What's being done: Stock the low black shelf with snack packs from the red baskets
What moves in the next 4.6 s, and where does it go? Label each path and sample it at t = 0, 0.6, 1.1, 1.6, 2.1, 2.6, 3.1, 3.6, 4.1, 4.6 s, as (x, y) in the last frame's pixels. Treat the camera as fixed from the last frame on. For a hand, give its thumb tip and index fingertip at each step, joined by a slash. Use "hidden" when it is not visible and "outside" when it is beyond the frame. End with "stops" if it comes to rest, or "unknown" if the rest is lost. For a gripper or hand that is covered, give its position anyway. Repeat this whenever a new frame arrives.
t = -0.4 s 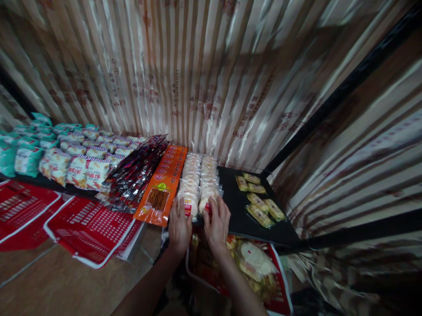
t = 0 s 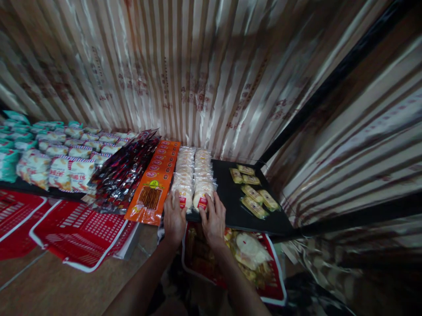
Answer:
round rice cracker pack with red label: (249, 248) (249, 248) (246, 249) (236, 261) (218, 246) (205, 244) (204, 218) (204, 206) (203, 201) (203, 201)
round rice cracker pack with red label: hidden hidden hidden (255, 251) (255, 251) (255, 251) (255, 251) (255, 251) (255, 251) (244, 247)
left hand: (183, 205)/(177, 191) (184, 214)/(184, 202) (219, 272)/(228, 264) (221, 265)/(226, 257) (211, 242)/(206, 234) (200, 245)/(203, 235) (195, 227)/(201, 213) (199, 222)/(205, 210) (206, 244)/(213, 238) unknown
right hand: (203, 207)/(206, 195) (241, 252)/(240, 241) (253, 257)/(247, 254) (241, 259)/(238, 256) (227, 252)/(228, 250) (216, 246)/(221, 231) (211, 219)/(212, 218) (211, 205)/(212, 205) (237, 234)/(234, 232) (247, 257)/(245, 247)

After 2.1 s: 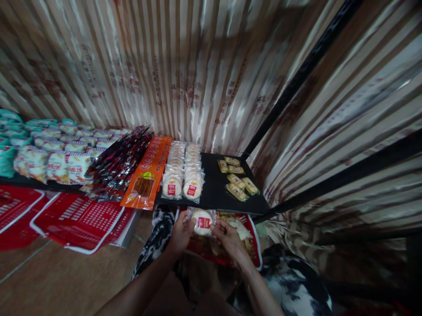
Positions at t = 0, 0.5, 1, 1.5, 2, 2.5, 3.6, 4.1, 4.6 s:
round rice cracker pack with red label: (202, 222) (192, 222) (192, 201) (192, 192) stops
round rice cracker pack with red label: (239, 230) (239, 230) (239, 230) (239, 230) (239, 230) (229, 227) (190, 225) (182, 220) (172, 197)
left hand: (197, 219)/(194, 215) (187, 222)/(191, 215) (183, 208)/(189, 196) (188, 205)/(194, 195) (194, 222)/(200, 218) unknown
right hand: (210, 226)/(212, 226) (201, 223)/(207, 212) (198, 201)/(199, 201) (198, 190)/(200, 191) (220, 214)/(219, 213) (231, 235)/(230, 228) (199, 229)/(199, 226) (187, 227)/(193, 220) (178, 197)/(180, 200)

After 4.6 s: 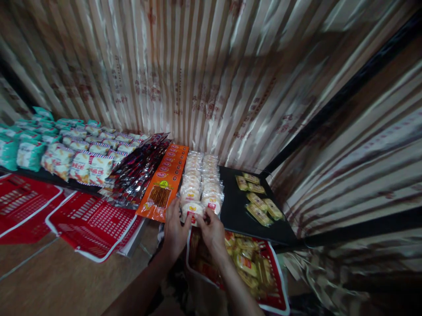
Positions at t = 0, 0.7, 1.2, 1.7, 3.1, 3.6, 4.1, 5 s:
round rice cracker pack with red label: (193, 213) (194, 202) (193, 197) stops
left hand: (189, 215)/(182, 199) (191, 206)/(184, 192) (195, 204)/(192, 190) (198, 200)/(193, 186) (192, 157)/(195, 161) (191, 147)/(196, 151) unknown
right hand: (198, 214)/(199, 217) (211, 201)/(219, 189) (209, 200)/(216, 190) (207, 199)/(214, 189) (225, 171)/(220, 170) (228, 160)/(221, 161) (226, 157)/(219, 158) (239, 192)/(232, 187)

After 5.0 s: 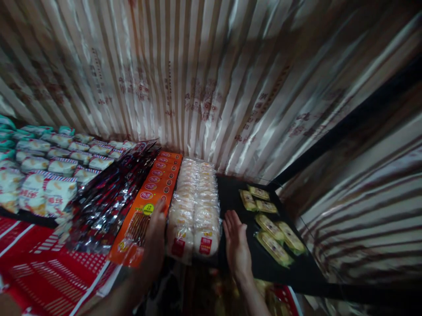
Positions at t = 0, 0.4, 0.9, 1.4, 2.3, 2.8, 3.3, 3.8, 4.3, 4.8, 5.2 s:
left hand: (163, 216)/(164, 203) (185, 257)/(186, 236) (184, 252)/(185, 232) (199, 243)/(194, 219) (198, 234)/(197, 212) (193, 219)/(195, 200) (181, 159)/(185, 159) (186, 156)/(188, 158) stops
right hand: (245, 224)/(234, 210) (208, 235)/(222, 219) (206, 234)/(218, 219) (220, 208)/(223, 200) (221, 182)/(213, 179) (221, 177)/(219, 174) (202, 159)/(198, 159) (197, 157)/(196, 159) (196, 158)/(196, 159) (198, 159)/(195, 160) (197, 163)/(197, 164)

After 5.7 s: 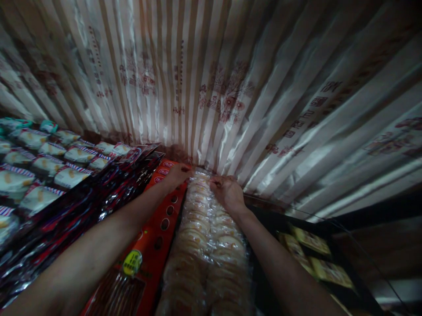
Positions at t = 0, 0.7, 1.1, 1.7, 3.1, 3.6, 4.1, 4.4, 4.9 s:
left hand: (193, 174)/(193, 175) (192, 180)/(193, 181) (192, 179)/(193, 180) (191, 184)/(189, 185) (189, 189)/(188, 191) (188, 193)/(189, 193) (188, 192)/(189, 192) (188, 192)/(188, 192) (187, 201)/(185, 201)
right hand: (212, 183)/(209, 183) (214, 186)/(211, 186) (215, 186)/(212, 186) (212, 193)/(208, 193) (215, 200)/(210, 201) (214, 198)/(211, 199) (210, 205)/(209, 205) (203, 208)/(203, 208) (206, 202)/(204, 206)

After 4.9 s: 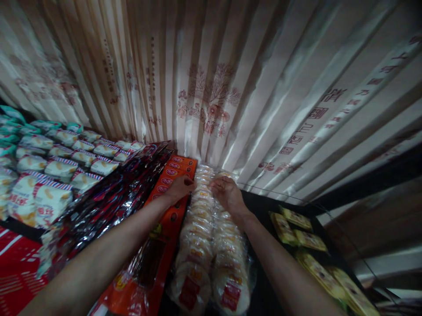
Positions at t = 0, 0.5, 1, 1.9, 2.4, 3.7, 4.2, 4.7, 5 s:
left hand: (196, 186)/(194, 186) (195, 187)/(193, 187) (192, 188)/(190, 189) (193, 193)/(191, 192) (197, 199)/(190, 196) (194, 203)/(189, 205) (195, 202)/(189, 205) (192, 204)/(187, 206) (194, 211)/(186, 207)
right hand: (211, 186)/(209, 190) (212, 195)/(211, 196) (211, 195)/(210, 197) (207, 206)/(208, 209) (207, 200)/(207, 202) (210, 207)/(209, 210) (206, 222)/(208, 224) (206, 217)/(205, 220) (207, 215)/(206, 216)

